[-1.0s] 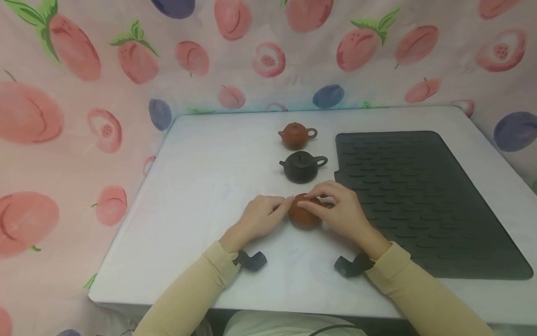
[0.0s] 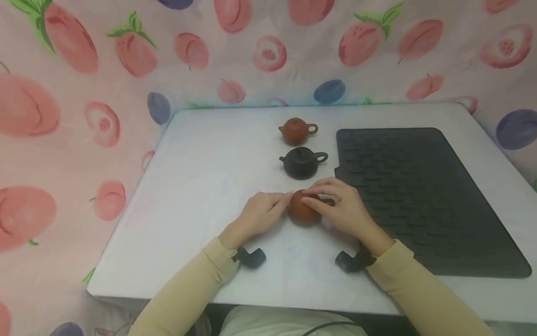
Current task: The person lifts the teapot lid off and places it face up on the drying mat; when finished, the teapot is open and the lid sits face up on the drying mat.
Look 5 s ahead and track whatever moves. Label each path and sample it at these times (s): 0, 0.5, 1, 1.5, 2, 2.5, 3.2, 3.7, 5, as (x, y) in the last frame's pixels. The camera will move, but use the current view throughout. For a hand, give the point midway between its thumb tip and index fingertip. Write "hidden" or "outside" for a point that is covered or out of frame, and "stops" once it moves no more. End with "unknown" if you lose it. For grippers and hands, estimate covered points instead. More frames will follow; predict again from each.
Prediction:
reddish-brown clay teapot lid: (305, 199) (305, 199) (320, 188) (416, 161) (469, 181) (474, 181) (465, 181) stops
left hand: (288, 204) (288, 204) (288, 204) (287, 204) (288, 204) (288, 204) (287, 204) (288, 204) (287, 168)
right hand: (305, 199) (305, 199) (323, 179) (416, 148) (459, 181) (468, 177) (466, 178) (466, 178) (340, 129)

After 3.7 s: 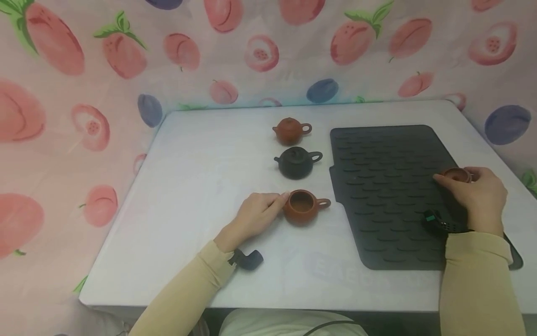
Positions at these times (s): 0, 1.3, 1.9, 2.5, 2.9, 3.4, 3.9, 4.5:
left hand: (284, 205) (282, 168) (276, 160) stops
right hand: (457, 173) (334, 128) (305, 145) (297, 153) (296, 155) (297, 154) (296, 155) (299, 151)

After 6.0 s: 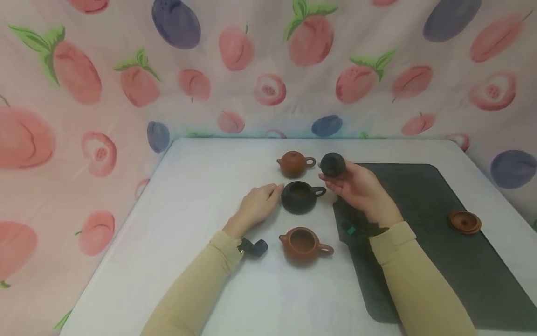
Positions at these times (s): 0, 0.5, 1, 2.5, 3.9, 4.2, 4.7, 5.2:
black teapot lid: (332, 165) (345, 173) (360, 174) (420, 210) stops
right hand: (334, 159) (335, 173) (352, 174) (413, 209) (409, 211) stops

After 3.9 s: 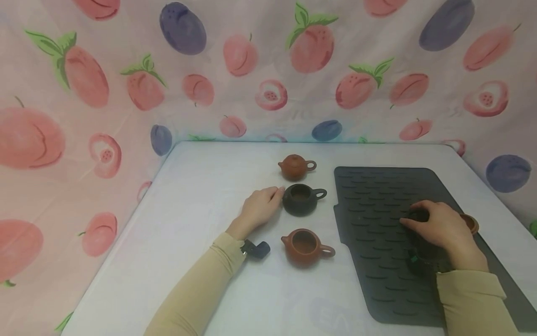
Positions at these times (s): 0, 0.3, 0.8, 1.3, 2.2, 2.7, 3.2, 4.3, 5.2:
right hand: (408, 213) (408, 213) (408, 214) (408, 214) (396, 191) (353, 173) (310, 164) (292, 159) (293, 160)

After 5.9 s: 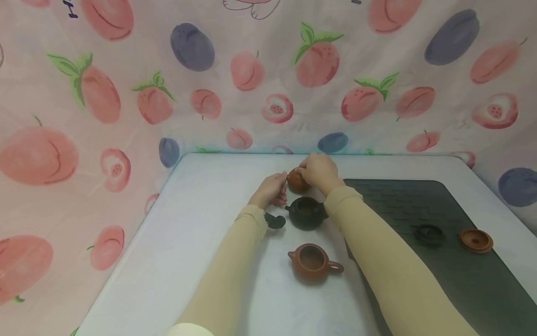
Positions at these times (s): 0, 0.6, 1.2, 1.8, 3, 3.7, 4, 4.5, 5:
reddish-brown clay teapot lid: (299, 174) (299, 173) (310, 172) (325, 179) (367, 213) (379, 221) (387, 219) (393, 219) (386, 227)
left hand: (287, 180) (286, 179) (286, 179) (287, 180) (286, 179) (273, 190) (271, 200) (273, 213) (273, 213)
right hand: (298, 171) (297, 171) (311, 165) (330, 175) (359, 213) (369, 218) (379, 216) (386, 218) (380, 224)

